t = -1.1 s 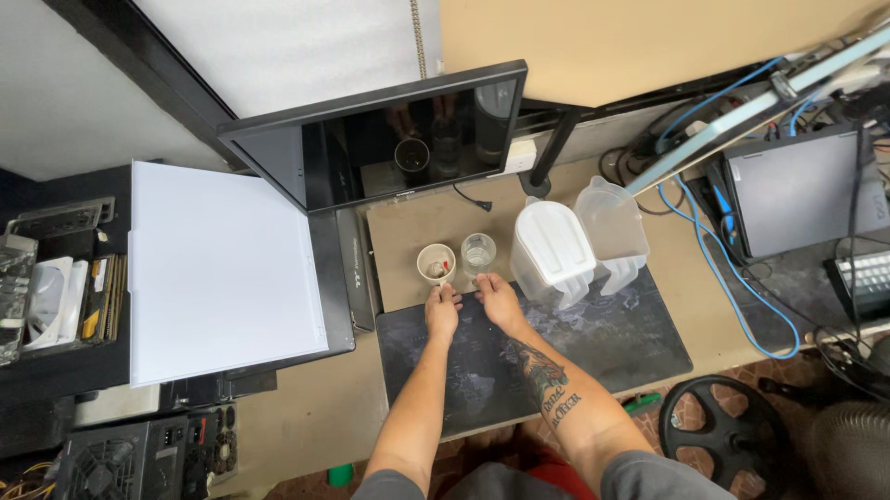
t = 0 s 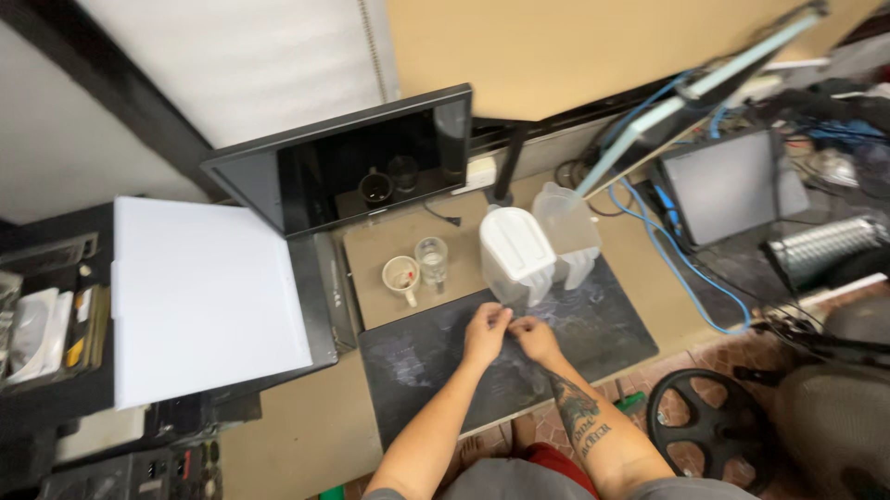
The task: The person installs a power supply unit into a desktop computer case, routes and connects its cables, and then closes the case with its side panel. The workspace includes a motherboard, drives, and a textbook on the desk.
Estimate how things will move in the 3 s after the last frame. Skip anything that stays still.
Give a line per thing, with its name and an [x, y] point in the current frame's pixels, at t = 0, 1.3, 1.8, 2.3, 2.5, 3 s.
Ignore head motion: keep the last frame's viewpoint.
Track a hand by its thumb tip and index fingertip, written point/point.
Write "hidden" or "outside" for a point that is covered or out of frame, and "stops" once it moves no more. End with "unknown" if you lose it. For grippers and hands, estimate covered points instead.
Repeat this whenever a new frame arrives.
plastic pitcher with white lid: [516, 253] [476, 244] [460, 236] stops
clear lidless plastic pitcher: [566, 229] [539, 226] [514, 219] [514, 219] [514, 219] hidden
left hand: [507, 311]/[498, 308] [495, 270]/[495, 277] [480, 333]/[478, 332] outside outside outside
right hand: [511, 321]/[511, 323] [560, 254]/[555, 262] [521, 324]/[518, 325] [366, 483]/outside outside outside

